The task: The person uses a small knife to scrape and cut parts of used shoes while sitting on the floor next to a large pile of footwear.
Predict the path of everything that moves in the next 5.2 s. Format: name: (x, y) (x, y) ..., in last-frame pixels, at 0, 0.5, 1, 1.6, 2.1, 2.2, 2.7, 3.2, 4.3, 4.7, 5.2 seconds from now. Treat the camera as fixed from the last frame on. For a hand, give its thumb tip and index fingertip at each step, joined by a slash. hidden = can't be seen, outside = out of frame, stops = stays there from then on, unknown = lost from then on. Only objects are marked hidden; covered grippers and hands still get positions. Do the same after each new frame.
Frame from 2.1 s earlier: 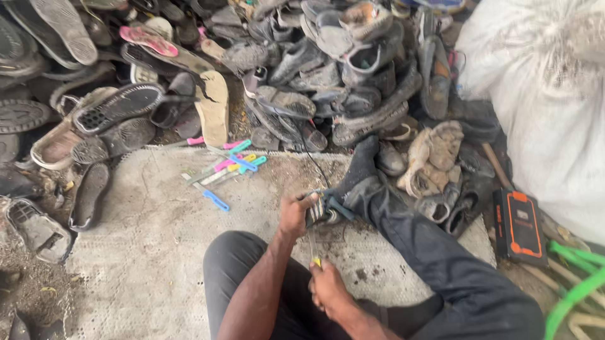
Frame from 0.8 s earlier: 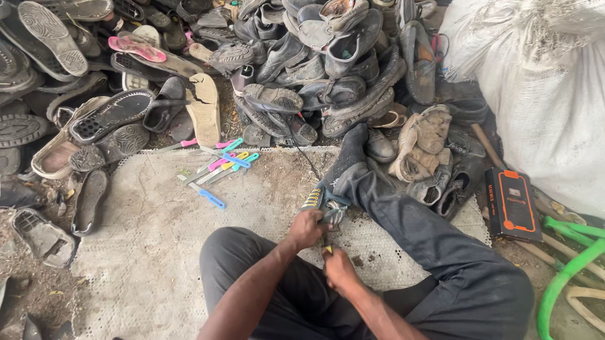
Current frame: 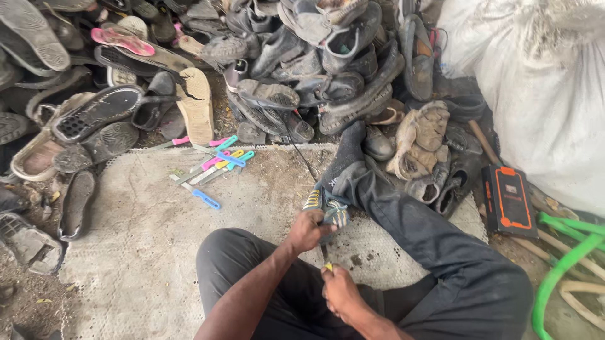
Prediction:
yellow-handled knife: (327, 264) (334, 266) (332, 268) (338, 249) (327, 263) (327, 274) (346, 283) (359, 256) (345, 242) (336, 239) (327, 222)
blue striped sandal upper: (325, 208) (333, 214) (335, 216) (334, 214) (336, 215) (338, 217) (340, 223) (328, 208) (319, 190) (310, 184) (298, 182)
black sandal sole with pinkish inside: hidden hidden hidden hidden hidden hidden (342, 221) (321, 200) (316, 193) (327, 205) (327, 206)
left hand: (335, 232)/(325, 229) (344, 224)/(345, 225) (337, 215)/(339, 213) (328, 208)/(336, 208) (332, 210)/(339, 212) (338, 207)/(343, 213) (329, 253)/(330, 250) (342, 230)/(344, 227) (335, 204)/(335, 203) (326, 197)/(327, 193) (310, 190)/(307, 184)
right hand: (326, 269)/(321, 274) (329, 266)/(326, 275) (328, 271)/(322, 278) (331, 252)/(327, 253) (321, 262)/(318, 269) (320, 275)/(316, 284) (341, 288)/(337, 290) (357, 258)/(352, 262) (343, 239)/(339, 251) (333, 241)/(331, 254) (323, 225)/(320, 234)

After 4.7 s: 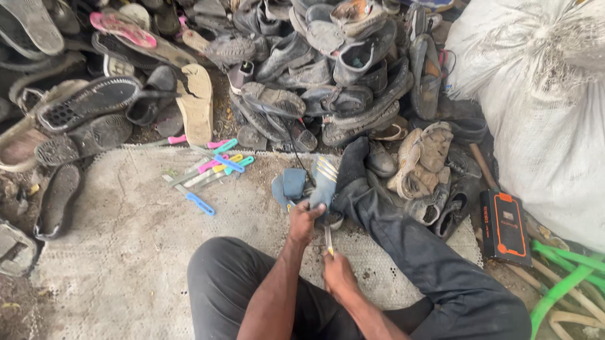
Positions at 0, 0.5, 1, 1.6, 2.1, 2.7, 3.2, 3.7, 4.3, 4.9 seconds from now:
yellow-handled knife: (330, 248) (322, 230) (331, 251) (338, 237) (327, 239) (311, 232) (315, 266) (332, 261) (332, 240) (334, 269)
blue striped sandal upper: (308, 191) (296, 187) (319, 190) (309, 205) (294, 202) (288, 198) (316, 198) (313, 200) (324, 203) (331, 202)
black sandal sole with pinkish inside: (323, 213) (323, 213) (314, 206) (311, 218) (316, 216) (317, 212) (315, 212) hidden hidden hidden
left hand: (324, 205)/(325, 201) (307, 197)/(304, 190) (315, 218)/(322, 205) (330, 217)/(321, 218) (316, 208)/(311, 213) (304, 200)/(306, 203) (307, 236)/(299, 225) (325, 227)/(325, 227) (334, 223)/(327, 221) (335, 213)/(338, 206)
right hand: (327, 250)/(324, 263) (318, 233)/(314, 241) (327, 255)/(324, 264) (337, 237)/(333, 247) (324, 241)/(320, 251) (307, 239)/(306, 251) (315, 270)/(312, 276) (326, 260)/(326, 268) (328, 238)/(329, 241) (328, 273)/(326, 281)

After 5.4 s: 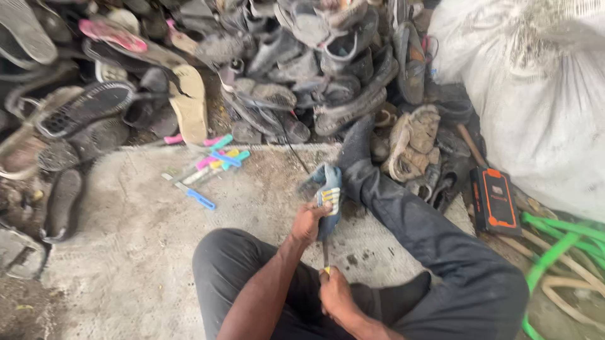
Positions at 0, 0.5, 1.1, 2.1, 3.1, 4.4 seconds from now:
yellow-handled knife: (327, 267) (320, 264) (336, 256) (350, 237) (340, 213) (329, 234)
blue striped sandal upper: (326, 195) (322, 194) (307, 185) (283, 191) (274, 183) (256, 188)
black sandal sole with pinkish inside: hidden hidden (327, 214) (316, 185) (310, 167) (314, 173)
left hand: (329, 203)/(333, 194) (314, 194)/(322, 192) (311, 215)/(316, 211) (327, 225)/(323, 225) (325, 207)/(320, 209) (315, 215)/(312, 211)
right hand: (325, 264)/(324, 273) (314, 266)/(309, 275) (333, 260)/(327, 262) (347, 242)/(339, 238) (342, 218)/(336, 224) (325, 238)/(327, 245)

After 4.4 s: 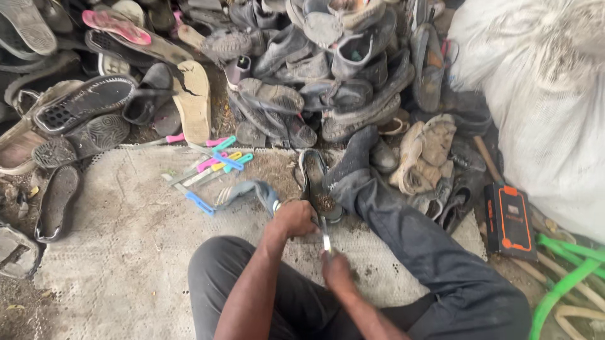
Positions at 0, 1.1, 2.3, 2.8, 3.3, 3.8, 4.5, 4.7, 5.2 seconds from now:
yellow-handled knife: (327, 246) (343, 251) (315, 232) (317, 239) (332, 258) (347, 279) (351, 256) stops
blue striped sandal upper: (255, 195) (260, 194) (235, 211) (229, 225) (235, 234) (243, 230) (251, 228) stops
black sandal sole with pinkish inside: (317, 184) (324, 211) (320, 205) (319, 207) (323, 211) (323, 212) (325, 208) stops
left hand: (315, 228)/(311, 223) (306, 208)/(304, 209) (297, 211)/(295, 213) (297, 223)/(293, 221) (301, 231)/(298, 231) (306, 243)/(300, 244) (334, 253)/(323, 213) (340, 255)/(323, 224) (333, 240)/(322, 230)
right hand: (323, 251)/(325, 258) (339, 256)/(339, 249) (322, 241)/(317, 221) (326, 251)/(321, 231) (341, 263)/(329, 243) (362, 290)/(343, 275) (349, 260)/(351, 244) (349, 262)/(347, 246) (351, 263)/(345, 244)

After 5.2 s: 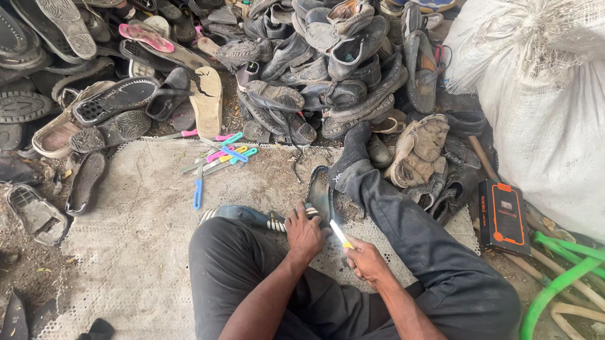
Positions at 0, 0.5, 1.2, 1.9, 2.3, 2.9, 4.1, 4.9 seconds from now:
yellow-handled knife: (345, 243) (344, 242) (340, 246) (359, 235) (353, 234) (332, 247) (352, 224) (342, 230)
blue striped sandal upper: (253, 217) (244, 196) hidden hidden hidden hidden hidden hidden
black sandal sole with pinkish inside: (320, 198) (317, 202) (317, 202) (319, 202) (272, 181) hidden (72, 94) (72, 94)
dusty black lace-up shoe: (275, 96) (275, 96) (275, 96) (275, 96) (275, 96) (273, 90) (302, 201) (311, 192)
left hand: (329, 230)/(319, 221) (297, 203)/(294, 197) (155, 257)/(151, 256) (301, 204)/(302, 204) (259, 206)/(258, 203) (272, 100)/(264, 113) (305, 194)/(309, 187) (317, 201)/(307, 199)
right hand: (346, 252)/(342, 235) (346, 250)/(345, 231) (341, 251)/(340, 232) (356, 242)/(359, 226) (351, 243)/(353, 228) (333, 253)/(334, 240) (351, 233)/(352, 221) (342, 237)/(344, 223)

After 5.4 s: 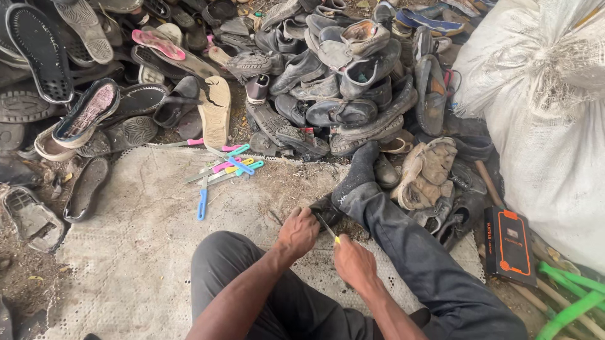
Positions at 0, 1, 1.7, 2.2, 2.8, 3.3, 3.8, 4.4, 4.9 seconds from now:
yellow-handled knife: (337, 239) (333, 255) (315, 255) (323, 273) (316, 266) (340, 276) (351, 249) (334, 256) (353, 259)
dusty black lace-up shoe: (320, 215) (318, 215) (322, 213) (332, 220) (338, 229) (347, 233) (318, 217) (311, 216) (311, 225)
left hand: (314, 234)/(311, 231) (314, 232)/(313, 230) (321, 223)/(319, 223) (334, 227)/(334, 228) (339, 233)/(340, 231) (334, 246)/(330, 247) (346, 233)/(346, 232) (339, 212)/(336, 206) (330, 202)/(327, 206)
right hand: (337, 245)/(342, 246) (332, 260)/(335, 261) (310, 253)/(306, 264) (316, 275)/(312, 288) (318, 256)/(313, 260) (335, 275)/(328, 281) (350, 247)/(349, 259) (330, 257)/(331, 266) (350, 261)/(348, 271)

